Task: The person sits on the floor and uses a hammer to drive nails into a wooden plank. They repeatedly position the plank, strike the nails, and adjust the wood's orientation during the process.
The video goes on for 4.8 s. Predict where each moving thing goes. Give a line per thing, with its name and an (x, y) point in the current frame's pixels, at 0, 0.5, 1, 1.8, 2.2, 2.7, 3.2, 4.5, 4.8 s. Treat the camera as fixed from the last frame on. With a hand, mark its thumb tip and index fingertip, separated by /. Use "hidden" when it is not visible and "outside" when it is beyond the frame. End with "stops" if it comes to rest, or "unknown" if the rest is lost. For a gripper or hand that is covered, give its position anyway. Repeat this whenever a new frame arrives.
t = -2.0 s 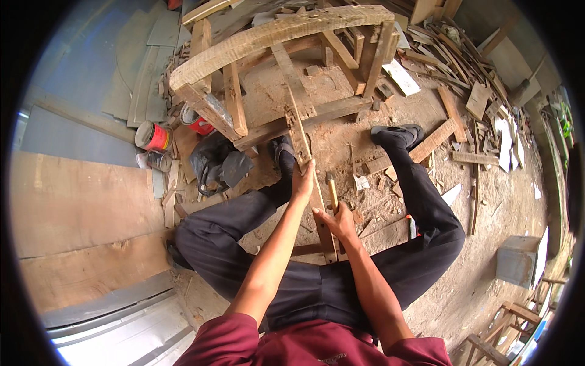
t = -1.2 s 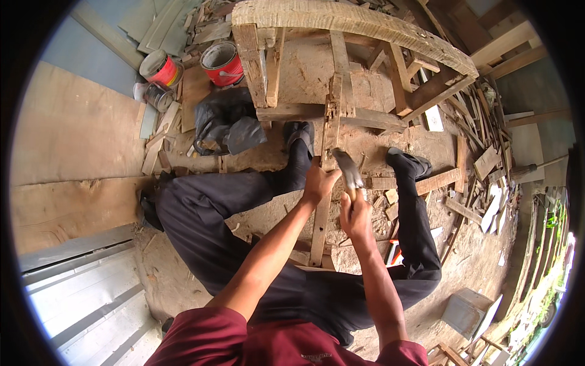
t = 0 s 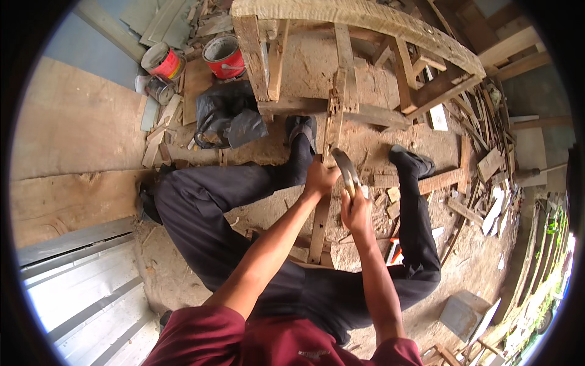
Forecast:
claw hammer with wooden handle: (350, 183) (363, 170) (357, 172) (377, 182) (365, 177) (356, 175) (351, 190) (361, 173) (370, 186)

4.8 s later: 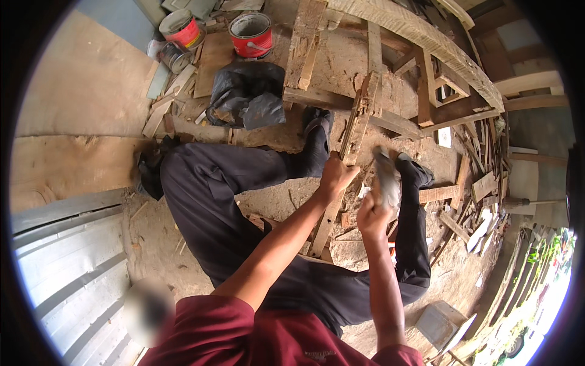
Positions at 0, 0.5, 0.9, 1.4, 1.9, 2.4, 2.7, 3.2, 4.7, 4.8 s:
claw hammer with wooden handle: (383, 189) (383, 186) (380, 201) (371, 185) (361, 178) (381, 200) (375, 199) (374, 176) (365, 171) (367, 171)

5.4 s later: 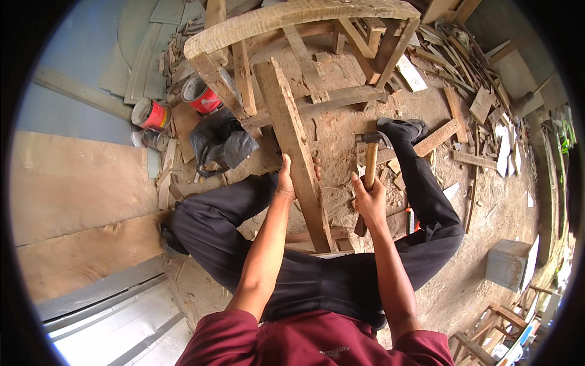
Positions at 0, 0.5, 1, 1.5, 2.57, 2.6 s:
long worn wooden plank: (298, 156) (292, 158) (279, 156) (248, 170) (257, 168) (258, 169)
claw hammer with wooden handle: (370, 167) (362, 171) (317, 153) (272, 162) (292, 187) (293, 189)
left hand: (283, 154)/(313, 157) (269, 157)/(305, 162) (272, 177)/(304, 162) (231, 184)/(263, 160) (240, 182)/(265, 166) (242, 182)/(266, 166)
right hand: (354, 175)/(359, 187) (342, 182)/(346, 190) (300, 167)/(308, 170) (275, 188)/(282, 180) (274, 205)/(286, 191) (276, 205)/(288, 192)

